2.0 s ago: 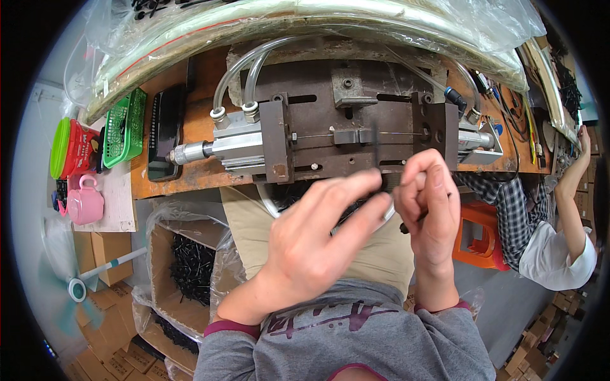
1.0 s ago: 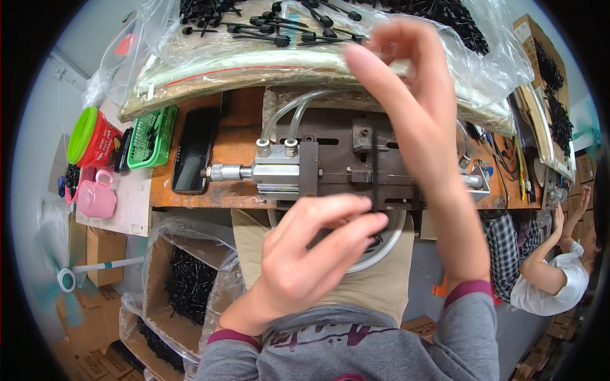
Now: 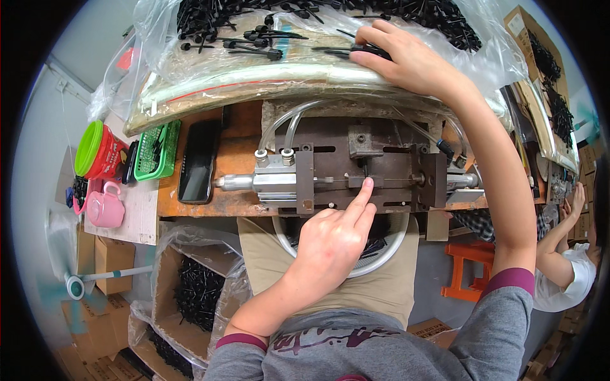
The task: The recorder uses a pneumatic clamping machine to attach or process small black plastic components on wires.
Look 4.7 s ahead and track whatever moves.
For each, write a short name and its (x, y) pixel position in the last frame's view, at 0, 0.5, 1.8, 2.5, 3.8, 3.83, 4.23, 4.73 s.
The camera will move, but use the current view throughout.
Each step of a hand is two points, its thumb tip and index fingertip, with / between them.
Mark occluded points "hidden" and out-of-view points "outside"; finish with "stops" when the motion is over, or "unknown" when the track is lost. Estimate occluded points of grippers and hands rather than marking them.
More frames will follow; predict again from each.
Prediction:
black cable with connector: (366, 171) (375, 201) hidden hidden hidden hidden hidden hidden
bunch of black cables: (360, 50) (423, 19) (408, 211) (425, 214) (408, 210) (408, 211) (412, 208) (416, 224)
black cable with connector: hidden hidden (391, 200) (365, 177) hidden hidden hidden hidden
black cable with connector: hidden hidden hidden hidden (378, 206) (378, 207) (377, 228) (367, 179)
left hand: (360, 227)/(366, 213) (378, 250)/(380, 225) (379, 264)/(391, 244) (372, 239)/(375, 214) (391, 255)/(397, 221) (390, 257)/(394, 223) (380, 256)/(380, 211) (361, 234)/(369, 216)
right hand: (356, 60)/(362, 42) (407, 22)/(415, 25) (414, 207)/(398, 214) (428, 211)/(415, 216) (406, 216)/(389, 219) (404, 216)/(388, 220) (404, 212)/(385, 218) (419, 219)/(397, 227)

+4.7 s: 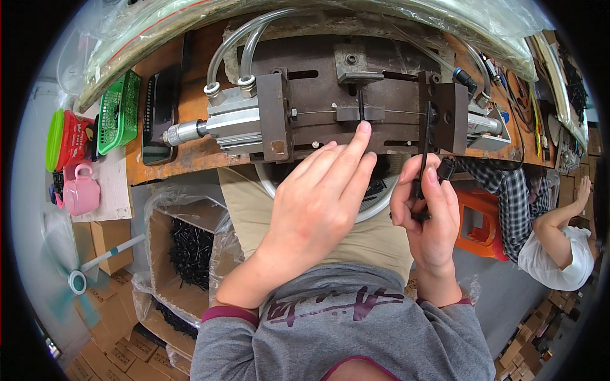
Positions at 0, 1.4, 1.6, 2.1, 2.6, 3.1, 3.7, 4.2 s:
bunch of black cables: (426, 171) (453, 200) (452, 195) hidden hidden hidden hidden hidden
black cable with connector: hidden (410, 220) (398, 184) (362, 102) hidden hidden hidden hidden
black cable with connector: hidden hidden hidden (485, 190) (360, 165) (318, 122) (374, 124) (363, 100)
bunch of black cables: hidden hidden hidden hidden outside outside outside (465, 70)
left hand: (357, 181)/(366, 159) (380, 212)/(387, 183) (386, 248)/(404, 228) (360, 175)/(365, 153) (355, 198)/(354, 136) (320, 184)/(321, 160) (358, 192)/(366, 173) (356, 172)/(363, 152)
right hand: (432, 167)/(404, 175) (494, 159)/(471, 193) (491, 152)/(464, 180) (453, 180)/(452, 168) (367, 172)/(383, 152) (182, 0)/outside outside (460, 102)/(430, 81)

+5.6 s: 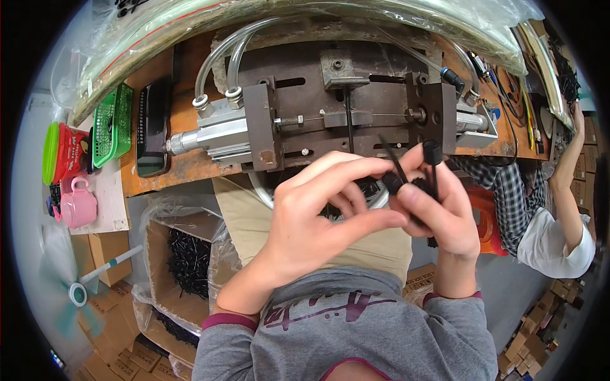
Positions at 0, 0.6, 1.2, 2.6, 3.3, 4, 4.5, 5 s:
bunch of black cables: (424, 181) (443, 177) (431, 182) (423, 178) hidden hidden hidden hidden
black cable with connector: (393, 182) (374, 149) (350, 106) hidden hidden hidden hidden hidden
black cable with connector: hidden hidden hidden hidden (449, 194) (351, 156) (348, 106) hidden
black cable with connector: hidden hidden hidden hidden (491, 204) (471, 225) (469, 226) (411, 162)
left hand: (375, 206)/(376, 166) (350, 222)/(354, 178) (356, 177)/(354, 154) (389, 250)/(404, 223) (353, 178)/(358, 151) (364, 209)/(372, 170) (351, 174)/(353, 150) (386, 227)/(392, 190)
right hand: (405, 184)/(400, 167) (448, 146)/(432, 161) (437, 151)/(421, 163) (455, 137)/(424, 155) (508, 191)/(481, 157) (494, 245)/(452, 172) (490, 247)/(449, 171) (379, 140)/(370, 116)

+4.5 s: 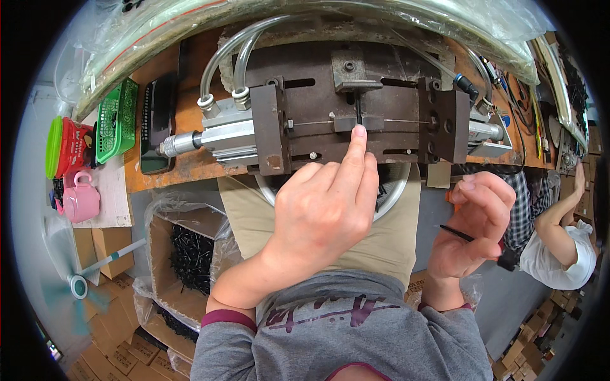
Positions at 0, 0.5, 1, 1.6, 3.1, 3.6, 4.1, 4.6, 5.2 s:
black cable with connector: (477, 243) (422, 175) (359, 117) (353, 113) (359, 111) (362, 128) hidden hidden hidden
black cable with connector: hidden hidden hidden outside (428, 203) (391, 180) (405, 185) (389, 174) (360, 112)
black cable with connector: hidden hidden hidden hidden (489, 179) (449, 183) (446, 181) (428, 215) (454, 166)
left hand: (359, 182)/(362, 158) (393, 240)/(402, 205) (364, 211)/(361, 190) (365, 193)/(361, 174) (349, 188)/(359, 160) (400, 224)/(417, 195) (383, 207)/(392, 173) (384, 216)/(382, 187) (357, 186)/(362, 164)
right hand: (495, 264)/(459, 184) (390, 151)/(382, 126) outside outside (438, 186)/(430, 189) (411, 184)/(401, 173) (404, 199)/(374, 165) (399, 187)/(402, 158) (463, 202)/(461, 177)

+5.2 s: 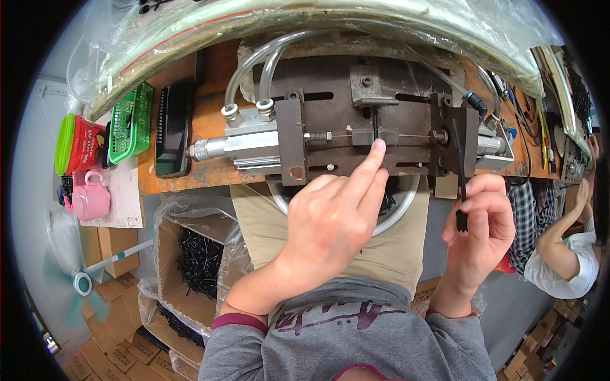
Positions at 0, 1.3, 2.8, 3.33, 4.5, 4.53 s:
black cable with connector: (461, 179) (371, 125) hidden hidden hidden hidden
bunch of black cables: hidden outside (312, 224) (314, 229) (309, 276) (308, 277)
black cable with connector: hidden hidden (385, 155) (375, 141) hidden hidden
left hand: (370, 197)/(376, 176) outside (293, 194)/(343, 196) (283, 202)/(343, 196) (283, 217)/(315, 151) (276, 216)/(313, 150)
right hand: (469, 213)/(468, 190) (385, 194)/(382, 181) (374, 243)/(368, 219) (373, 200)/(377, 184) stops

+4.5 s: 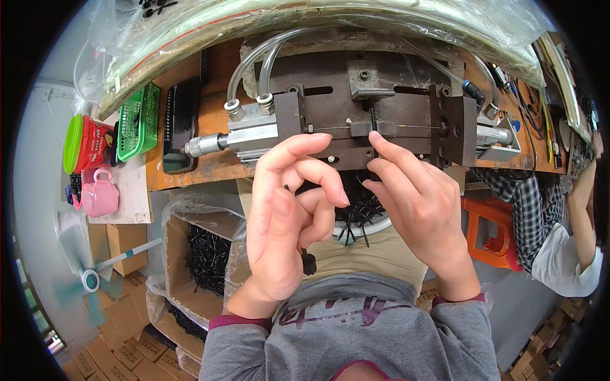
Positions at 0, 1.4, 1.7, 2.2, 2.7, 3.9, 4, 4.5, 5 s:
black cable with connector: hidden hidden outside outside (373, 128) (375, 113) (375, 111) (374, 168) hidden
black cable with connector: hidden hidden hidden outside outside (449, 136) (453, 130) (388, 134) (377, 137)
left hand: (271, 192)/(312, 135) outside outside (305, 71)/(311, 56) (378, 199)/(379, 178) (372, 181)/(377, 160) (376, 179)/(379, 158) (361, 229)/(368, 209) (338, 206)/(334, 185)
right hand: (374, 185)/(380, 168) (373, 190)/(376, 163) (387, 187)/(395, 160) outside outside (427, 169)/(448, 141) (420, 181)/(452, 137) (395, 188)/(396, 167) (393, 184)/(397, 168)

